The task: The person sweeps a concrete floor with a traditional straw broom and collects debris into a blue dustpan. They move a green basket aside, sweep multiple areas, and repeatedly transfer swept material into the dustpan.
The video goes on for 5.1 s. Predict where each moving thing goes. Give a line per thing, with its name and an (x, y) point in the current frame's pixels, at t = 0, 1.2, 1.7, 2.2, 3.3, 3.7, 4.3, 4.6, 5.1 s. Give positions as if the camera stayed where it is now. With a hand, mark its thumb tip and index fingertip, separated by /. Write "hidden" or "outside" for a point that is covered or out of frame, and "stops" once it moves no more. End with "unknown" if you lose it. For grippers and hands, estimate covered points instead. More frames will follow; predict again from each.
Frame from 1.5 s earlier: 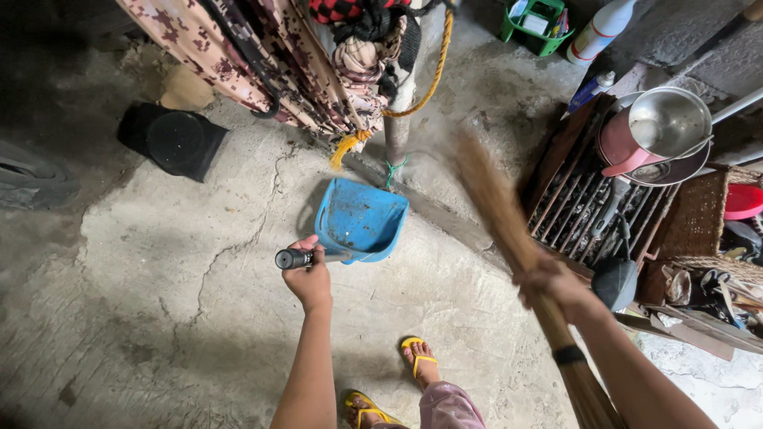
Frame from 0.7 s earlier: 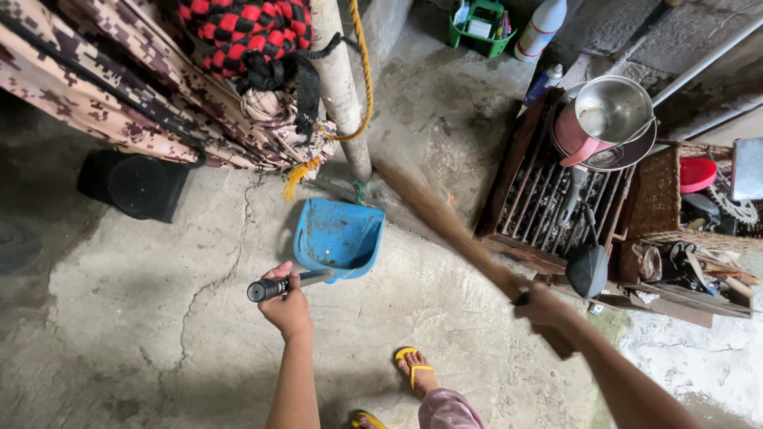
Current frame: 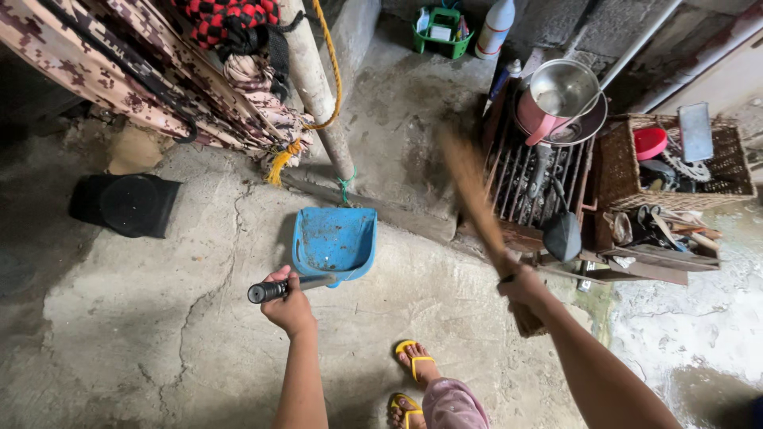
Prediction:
straw broom: (489, 232) (455, 193) (436, 149) (461, 167) (459, 232) (399, 245) (391, 240) (421, 255) (483, 263)
blue long-handled dustpan: (334, 244) (361, 215) (357, 216) (352, 219) (301, 300) (271, 352) (281, 355) (311, 344) (435, 326)
left hand: (294, 273)/(284, 273) (319, 276)/(309, 279) (323, 287)/(314, 290) (324, 287)/(313, 290) (274, 351)/(261, 359) (254, 403)/(246, 414) (266, 410)/(255, 422) (302, 376)/(293, 384) (400, 326)/(397, 326)
right hand: (501, 296)/(502, 256) (499, 220)/(481, 189) (467, 185)/(465, 156) (511, 194)/(489, 165) (505, 280)/(484, 240) (464, 276)/(433, 239) (421, 283)/(415, 245) (468, 296)/(451, 254) (548, 322)/(532, 273)

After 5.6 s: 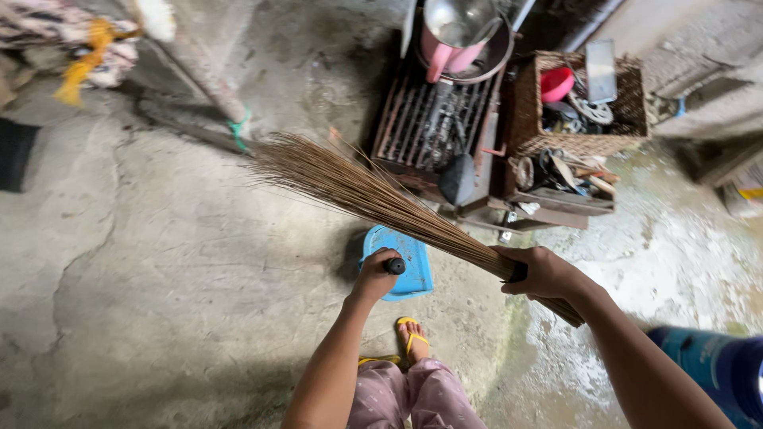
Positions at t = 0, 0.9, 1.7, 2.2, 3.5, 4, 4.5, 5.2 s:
straw broom: (411, 223) (437, 214) (423, 224) (378, 235) (128, 278) (97, 218) (97, 180) (139, 170)
blue long-handled dustpan: (403, 265) (423, 264) (431, 256) (424, 231) stops
left hand: (397, 266)/(400, 263) (470, 259)/(470, 251) (460, 256)/(466, 237) (320, 241)/(344, 230) (99, 331)/(106, 321) (64, 283)/(78, 276) (49, 233)/(61, 229) (61, 201)/(84, 202)
right hand: (506, 290)/(491, 246) (527, 311)/(515, 262) (517, 311)/(504, 262) (457, 298)/(445, 255) (138, 321)/(159, 308) (116, 269)/(129, 270) (113, 235)/(127, 235) (158, 234)/(174, 232)

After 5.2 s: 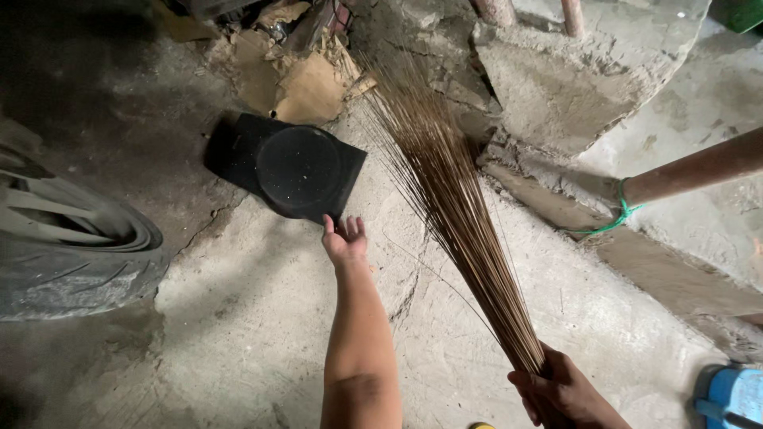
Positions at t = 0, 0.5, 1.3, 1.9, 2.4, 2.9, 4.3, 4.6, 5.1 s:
straw broom: (475, 244) (480, 256) (505, 243) (516, 250) (481, 216) (437, 161) (325, 189) (270, 225) (301, 280)
black plastic cover panel: (296, 168) (281, 148) (347, 210) (334, 192) (276, 106) outside outside stops
left hand: (324, 216)/(337, 218) (281, 188)/(281, 191) (319, 238)/(319, 244) (284, 238)/(293, 234) (262, 193)/(271, 184) (210, 50)/(226, 39) (308, 218)/(269, 210) (271, 299)/(241, 289) (241, 358)/(215, 342)
right hand: (509, 367)/(511, 358) (507, 369)/(511, 361) (535, 390)/(547, 361) (556, 367)/(564, 352) (535, 337)/(540, 311) (483, 269)/(496, 256) (375, 344)/(383, 308) (301, 285)/(311, 268) (319, 389)/(333, 342)

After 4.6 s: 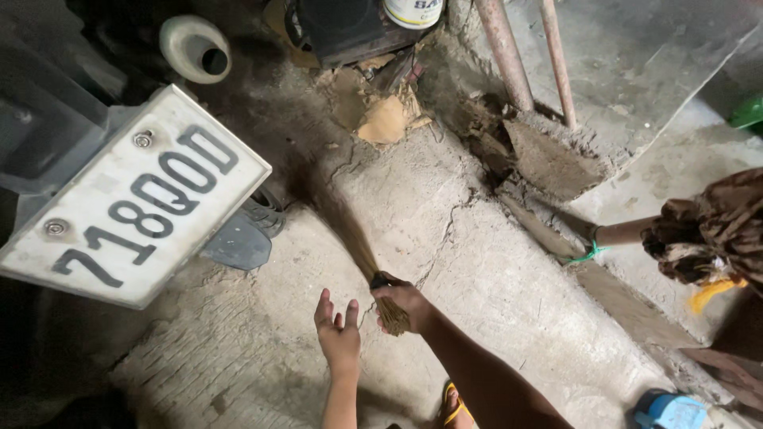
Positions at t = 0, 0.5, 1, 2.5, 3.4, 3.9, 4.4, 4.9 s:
straw broom: (355, 248) (371, 293) (357, 335) (387, 334) (496, 236) (469, 280) (450, 276) (434, 290)
left hand: (352, 304)/(327, 292) (325, 343)/(304, 328) (330, 354)/(314, 336) (365, 365)/(352, 340) (377, 360)/(364, 339) (388, 333)/(373, 312) (380, 327)/(365, 307) (384, 323)/(371, 304)
right hand: (375, 298)/(377, 285) (377, 377)/(386, 344) (378, 421)/(383, 380) (412, 413)/(414, 382) (518, 300)/(516, 293) (473, 326)/(460, 318) (453, 300)/(437, 296) (447, 337)/(432, 338)

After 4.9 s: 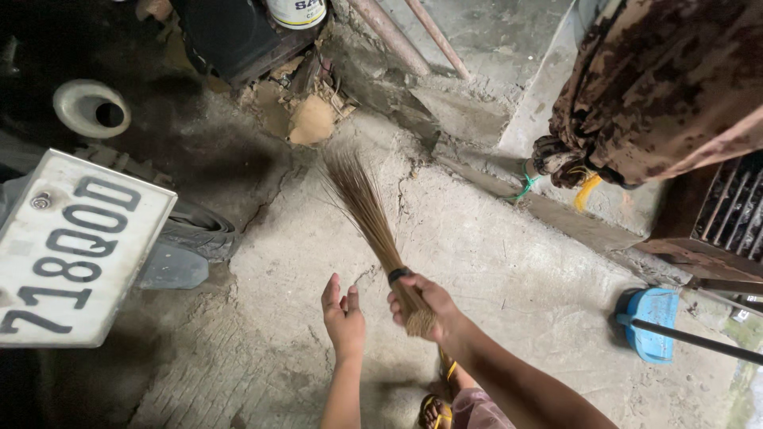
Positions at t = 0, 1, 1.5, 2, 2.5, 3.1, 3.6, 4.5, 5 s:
straw broom: (381, 244) (384, 179) (385, 196) (363, 272) (386, 300) (477, 334) (495, 398) (581, 415) (585, 400)
left hand: (351, 288)/(336, 276) (336, 317)/(321, 305) (340, 314)/(326, 300) (340, 318)/(323, 305) (343, 327)/(327, 313) (389, 338)/(373, 320) (429, 354)/(415, 333) (492, 366)/(479, 341) (541, 366)/(529, 340)
right hand: (403, 281)/(393, 287) (396, 205)/(384, 208) (393, 218)/(383, 221) (382, 309)/(376, 303) (419, 353)/(417, 349) outside/(532, 385) outside outside outside

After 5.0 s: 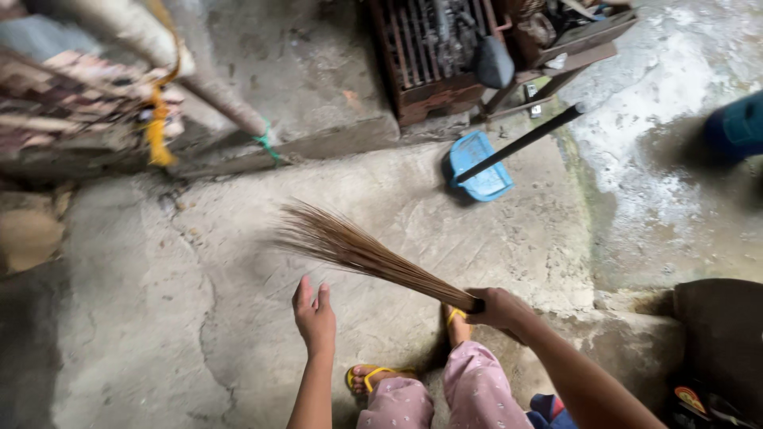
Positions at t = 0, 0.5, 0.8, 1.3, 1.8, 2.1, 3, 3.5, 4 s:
straw broom: (399, 272) (620, 298) (630, 286) (601, 248) (590, 237) (515, 244) (521, 219) (504, 243) (512, 261)
blue long-handled dustpan: (479, 167) (479, 167) (479, 167) (473, 161) (463, 190) (382, 204) (271, 233) (295, 229) (298, 220)
left hand: (326, 286)/(309, 275) (498, 177)/(481, 162) (549, 140)/(521, 107) (551, 153)/(550, 124) (462, 188)/(460, 179) (354, 250)/(345, 244) (229, 365)/(219, 369) (249, 350)/(244, 357) (256, 343)/(251, 353)
right hand: (473, 320)/(468, 293) (668, 366)/(673, 364) (620, 333)/(625, 341) (603, 299)/(615, 285) (571, 262)/(576, 263) (555, 291)/(548, 269) (520, 263)/(523, 244) (522, 298)/(522, 266) (533, 315)/(535, 284)

